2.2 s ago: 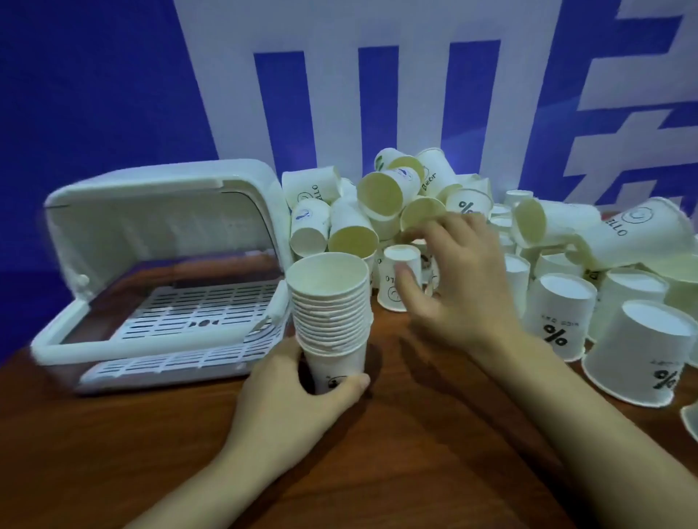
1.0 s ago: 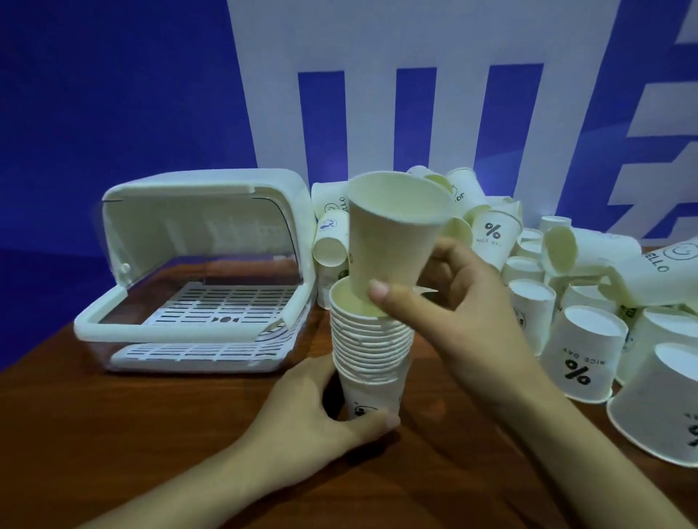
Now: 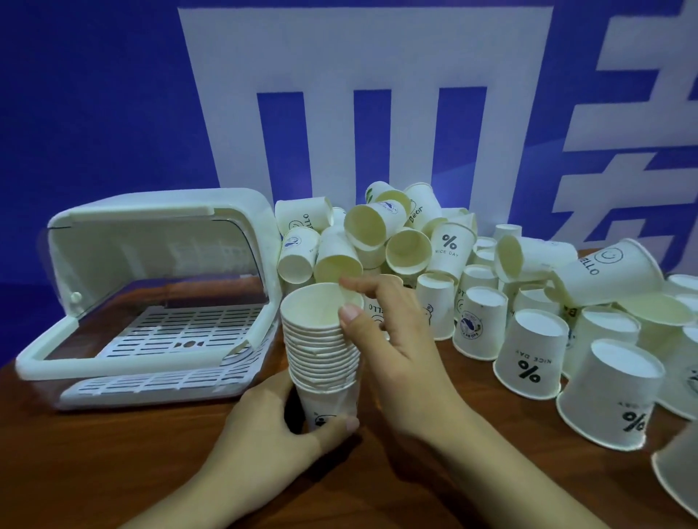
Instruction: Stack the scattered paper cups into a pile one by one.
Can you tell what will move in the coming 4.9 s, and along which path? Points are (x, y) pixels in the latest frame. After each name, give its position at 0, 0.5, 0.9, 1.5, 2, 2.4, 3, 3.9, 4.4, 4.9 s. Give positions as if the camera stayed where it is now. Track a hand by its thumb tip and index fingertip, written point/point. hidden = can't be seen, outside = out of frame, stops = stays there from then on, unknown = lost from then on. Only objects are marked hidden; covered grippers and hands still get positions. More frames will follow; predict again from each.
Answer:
tall stack of paper cups with panda print: (324, 354) (310, 346) (311, 347) (311, 345) (340, 354) (345, 363) (325, 347) (317, 347) stops
paper cup with blue round logo: hidden hidden hidden (390, 350) (384, 238) (328, 276) (317, 295) hidden hidden hidden
paper cup with HELLO smiley: (378, 305) (378, 305) (378, 305) (378, 305) (378, 305) hidden hidden (380, 307) (369, 342) (389, 362)
left hand: (357, 422)/(340, 360) (343, 411)/(318, 386) (348, 406)/(320, 373) (342, 405)/(319, 370) (365, 421)/(347, 388) (366, 421)/(345, 380) (352, 405)/(327, 374) (344, 389)/(319, 340) (342, 386)/(320, 337) (339, 385)/(315, 338)
right hand: (350, 305)/(339, 285) (402, 282)/(380, 275) (358, 350)/(325, 299) (357, 372)/(396, 332) (381, 256)/(411, 201) (332, 315)/(372, 230) (352, 294)/(336, 277) (365, 350)/(361, 302) (368, 333)/(388, 313) (354, 353)/(370, 322)

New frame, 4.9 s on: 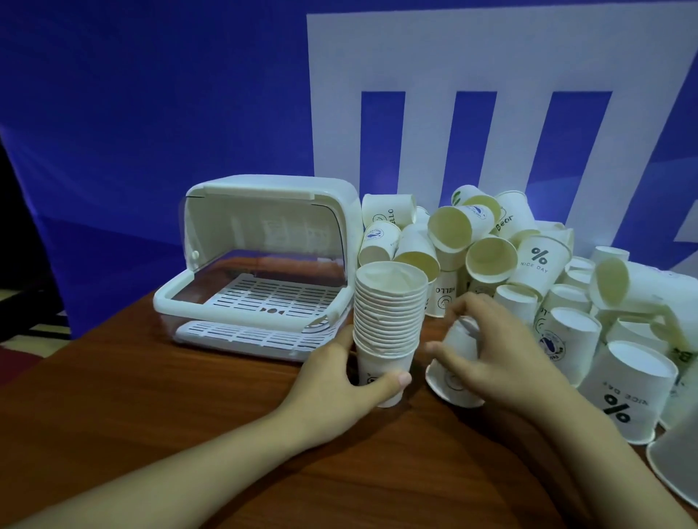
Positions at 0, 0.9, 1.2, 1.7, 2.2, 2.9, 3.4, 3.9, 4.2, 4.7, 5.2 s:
tall stack of paper cups with panda print: (388, 330) (397, 337) (410, 350) (410, 342) (411, 344) (405, 341) (410, 340) (411, 340) (411, 341) (418, 343) (423, 353)
paper cup with HELLO smiley: (458, 362) (519, 235) (447, 247) (422, 282) (420, 289) hidden hidden hidden hidden hidden hidden
paper cup with blue round logo and lettering: (567, 342) (567, 342) (567, 342) (567, 342) (567, 342) hidden hidden (490, 373) (474, 354) (544, 217) (430, 274)
left hand: (405, 373)/(386, 325) (411, 382)/(401, 336) (423, 394)/(414, 338) (429, 398)/(420, 338) (427, 391)/(417, 340) (424, 395)/(413, 344) (423, 393)/(411, 337) (423, 394)/(410, 338) (422, 393)/(411, 337) (431, 400)/(415, 339) (436, 408)/(425, 347)
right hand: (424, 346)/(443, 321) (507, 243)/(528, 230) (435, 270)/(478, 225) (451, 272)/(442, 251) (444, 293)/(433, 268) (493, 297)/(502, 295) (479, 355)/(510, 325) (458, 338)/(512, 316) (447, 362)/(505, 328) (518, 238)/(538, 217) (489, 267)/(472, 234)

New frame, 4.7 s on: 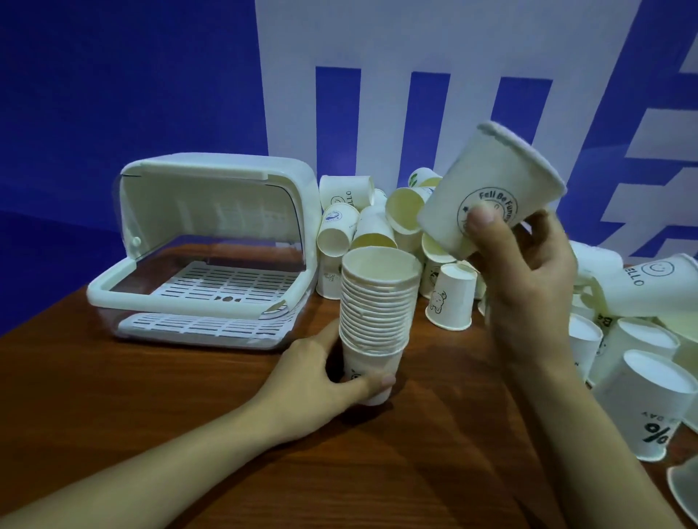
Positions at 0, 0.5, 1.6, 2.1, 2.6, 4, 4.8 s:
tall stack of paper cups with panda print: (377, 323) (382, 332) (327, 352) (369, 319) (369, 321) (388, 334) (382, 328)
paper cup with blue round logo and lettering: (491, 191) (386, 252) (333, 271) hidden hidden hidden hidden
paper cup with rabbit drawing: (452, 296) (452, 296) (452, 296) (463, 293) (433, 322) (403, 224) (398, 263)
left hand: (391, 376)/(375, 320) (395, 384)/(384, 326) (342, 386)/(324, 336) (387, 359)/(364, 310) (386, 360)/(367, 312) (402, 374)/(383, 318) (402, 371)/(375, 302)
right hand: (469, 215)/(487, 195) (442, 244)/(426, 214) (363, 296)/(361, 251) (434, 302)/(465, 287) (426, 305)/(455, 306) (403, 253)/(428, 214) (423, 242)/(384, 242)

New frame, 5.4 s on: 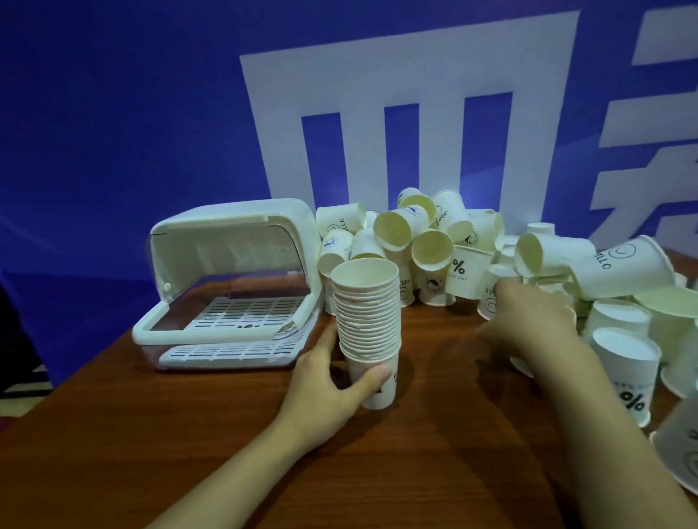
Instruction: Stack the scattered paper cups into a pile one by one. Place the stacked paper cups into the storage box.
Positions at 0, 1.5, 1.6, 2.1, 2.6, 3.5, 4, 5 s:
tall stack of paper cups with panda print: (369, 332) (229, 279) (229, 281) (232, 278) (215, 276) (217, 279) (222, 272) (231, 271)
paper cup with percent sign: (537, 344) (406, 324) (406, 324) (400, 323) (397, 324) (399, 323) stops
left hand: (390, 365)/(368, 320) (242, 275)/(216, 295) (244, 275)/(218, 291) (246, 294)/(233, 287) (233, 294)/(215, 278) (234, 289)/(218, 287) (227, 297)/(221, 272) (231, 292)/(223, 271)
right hand: (490, 335)/(501, 312) (401, 335)/(427, 316) (400, 335)/(427, 315) (397, 335)/(423, 313) stops

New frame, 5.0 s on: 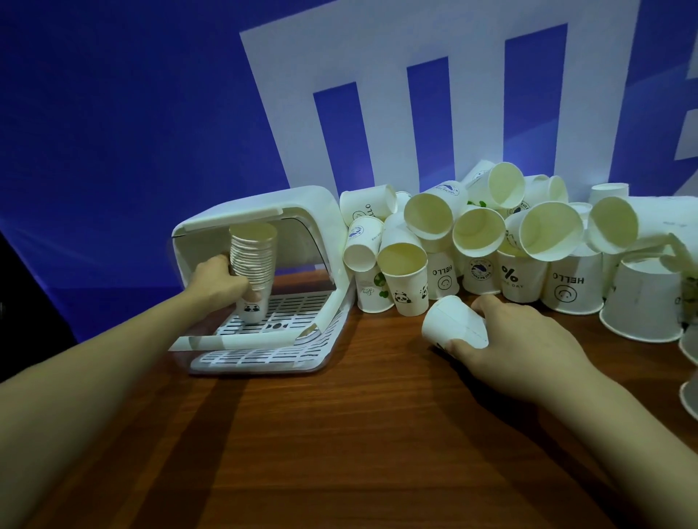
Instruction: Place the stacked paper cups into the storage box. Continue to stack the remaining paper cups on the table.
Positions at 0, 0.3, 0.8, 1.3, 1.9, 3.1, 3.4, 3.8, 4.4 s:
tall stack of paper cups with panda print: (253, 273) (263, 276) (255, 275) (228, 279) stops
paper cup with percent sign: (455, 326) (454, 326) (453, 326) (451, 328) (448, 329) (448, 330) (447, 329) (447, 330) (419, 325)
left hand: (256, 296)/(245, 274) (270, 299)/(271, 285) (274, 287)/(261, 266) (245, 287)/(229, 275) (248, 294)/(233, 278) (255, 284)/(231, 268) (258, 282)/(236, 266) (254, 276)/(233, 268) (360, 317)/(331, 298)
right hand: (444, 334)/(471, 310) (443, 334)/(470, 312) (441, 335)/(469, 313) (439, 336)/(466, 314) (435, 338)/(461, 313) (435, 336)/(460, 317) (436, 334)/(462, 317) (434, 336)/(460, 317) (405, 338)/(437, 310)

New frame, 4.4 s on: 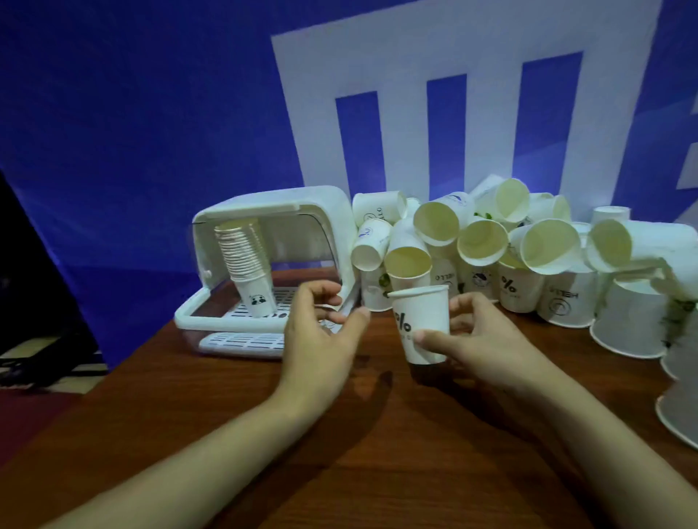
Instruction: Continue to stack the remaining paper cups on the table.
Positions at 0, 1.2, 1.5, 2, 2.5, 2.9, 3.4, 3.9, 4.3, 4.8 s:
paper cup with percent sign: (421, 324) (408, 340) (414, 350) (411, 346) (405, 342) (404, 341) (406, 342) (408, 344) (404, 345) (402, 342)
paper cup with blue emblem: (443, 218) (415, 233) (403, 296) (409, 323) hidden hidden hidden hidden hidden hidden
white paper cup with yellowish inside: (407, 252) (407, 252) (407, 252) (407, 252) (407, 252) (405, 254) (408, 233) (407, 281) (404, 314) (410, 318)
left hand: (366, 312)/(340, 292) (448, 361)/(412, 322) (446, 366)/(418, 330) (439, 371)/(415, 327) (439, 354)/(402, 325) (434, 356)/(404, 325) (439, 356)/(407, 327) (440, 356)/(407, 319) (432, 361)/(407, 323) (438, 354)/(405, 315)
right hand: (407, 334)/(438, 311) (408, 226)/(425, 199) (394, 297)/(414, 250) (402, 320)/(415, 304) (413, 255)/(432, 247) (445, 266)/(388, 226) (398, 259)/(408, 209) (388, 280)/(405, 249) (402, 299)/(411, 280) (438, 281)/(445, 276)

